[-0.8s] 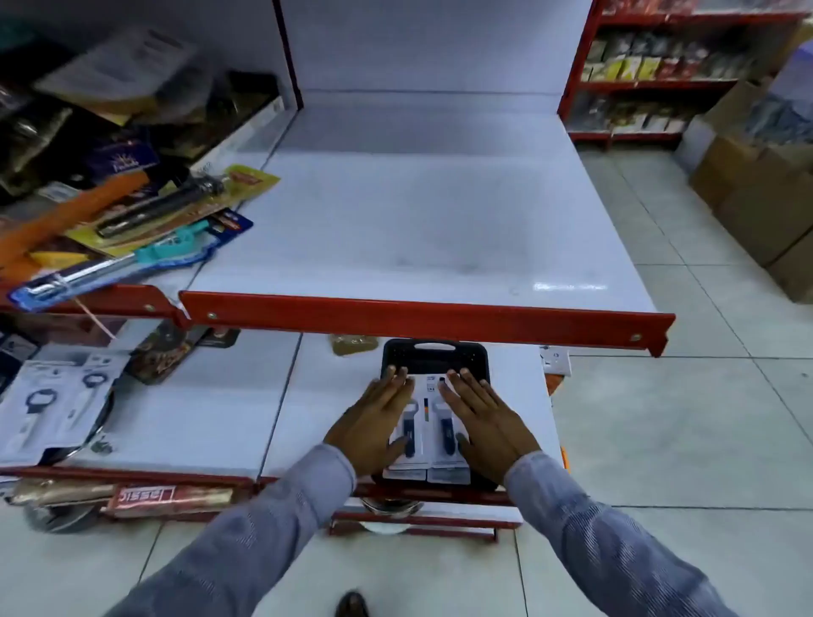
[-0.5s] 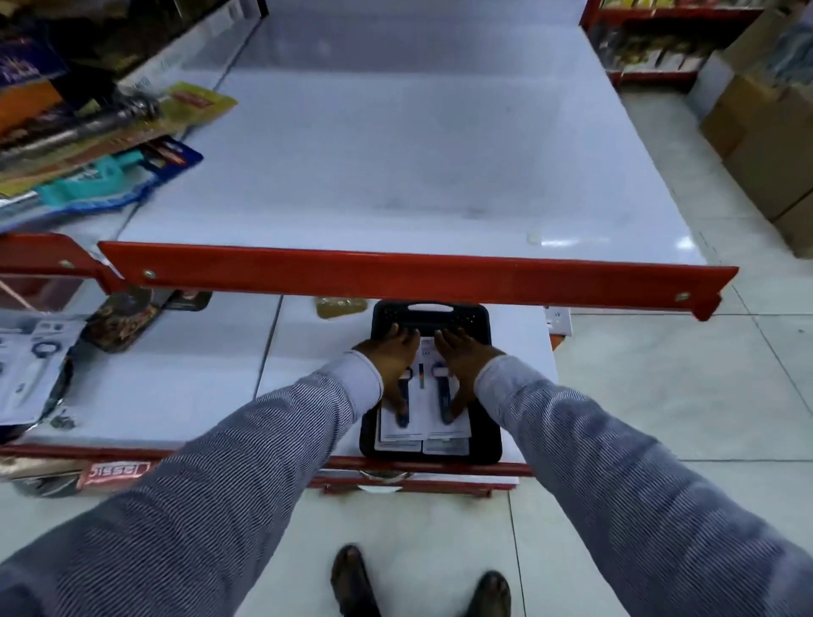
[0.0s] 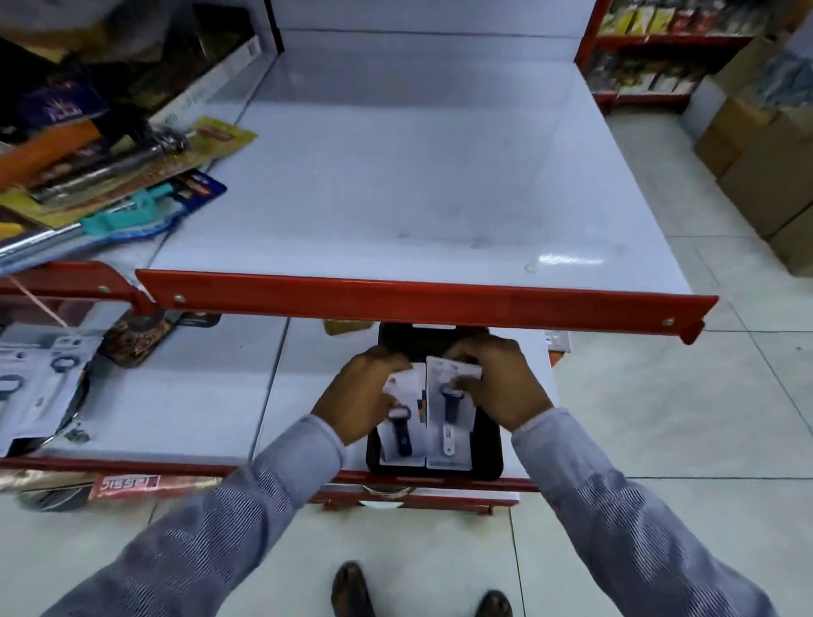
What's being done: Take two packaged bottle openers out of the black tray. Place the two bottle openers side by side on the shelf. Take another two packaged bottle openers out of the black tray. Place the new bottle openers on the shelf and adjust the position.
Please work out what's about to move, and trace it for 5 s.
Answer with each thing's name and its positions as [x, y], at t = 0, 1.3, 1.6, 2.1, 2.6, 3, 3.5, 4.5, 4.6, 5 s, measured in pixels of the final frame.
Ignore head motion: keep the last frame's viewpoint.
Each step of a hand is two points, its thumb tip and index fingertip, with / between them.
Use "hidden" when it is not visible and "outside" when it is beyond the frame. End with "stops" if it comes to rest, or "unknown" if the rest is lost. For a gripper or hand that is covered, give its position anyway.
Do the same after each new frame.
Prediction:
packaged dark bottle opener: [401, 419] [358, 230] stops
packaged dark bottle opener: [451, 397] [444, 226] stops
packaged white bottle opener: hidden [407, 453] [407, 453] [407, 453] [407, 453] [402, 443] hidden [497, 215] [497, 217] [510, 232]
packaged white bottle opener: [448, 438] [448, 438] [448, 438] [448, 438] [448, 438] [449, 436] [739, 325] [586, 225] [586, 226] [590, 239]
left hand: [398, 403]/[412, 367] [377, 149]/[365, 125] [420, 211]/[396, 96] [413, 432]/[428, 401] [400, 431]/[414, 354] [404, 407]/[423, 381] [429, 235]/[388, 197] [510, 183]/[498, 132] [513, 208]/[510, 151] [525, 254]/[522, 190]
right hand: [456, 385]/[445, 365] [453, 148]/[470, 105] [467, 216]/[523, 100] [484, 426]/[461, 380] [458, 389]/[458, 350] [463, 393]/[449, 376] [597, 220]/[609, 165] [595, 176]/[602, 131] [590, 221]/[580, 164] [590, 260]/[576, 199]

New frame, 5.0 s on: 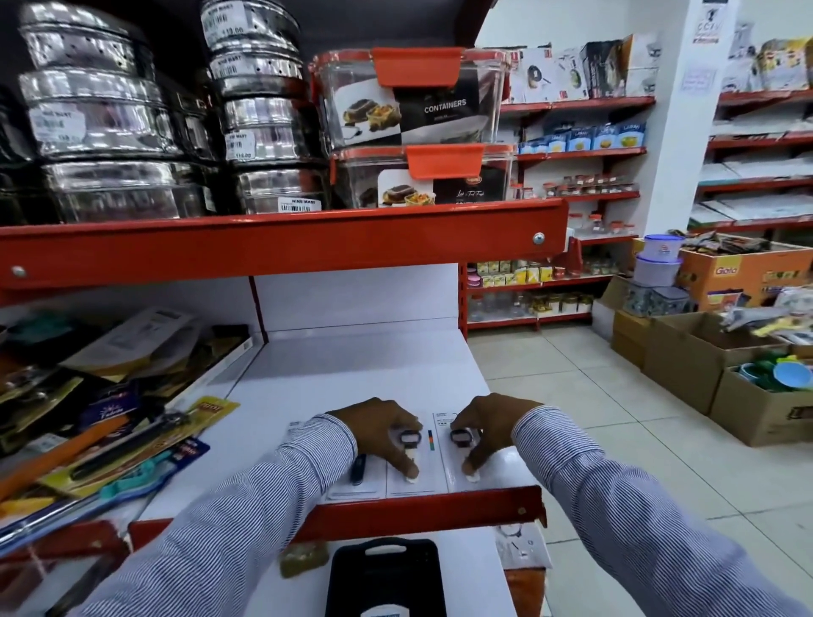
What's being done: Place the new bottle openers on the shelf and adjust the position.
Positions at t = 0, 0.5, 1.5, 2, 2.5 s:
left hand: [416, 472]/[417, 424] [422, 483]/[422, 434] [363, 471]/[374, 426] [369, 481]/[378, 432] [303, 482]/[318, 429]
right hand: [461, 470]/[453, 426] [462, 478]/[452, 431] [465, 484]/[424, 439] stops

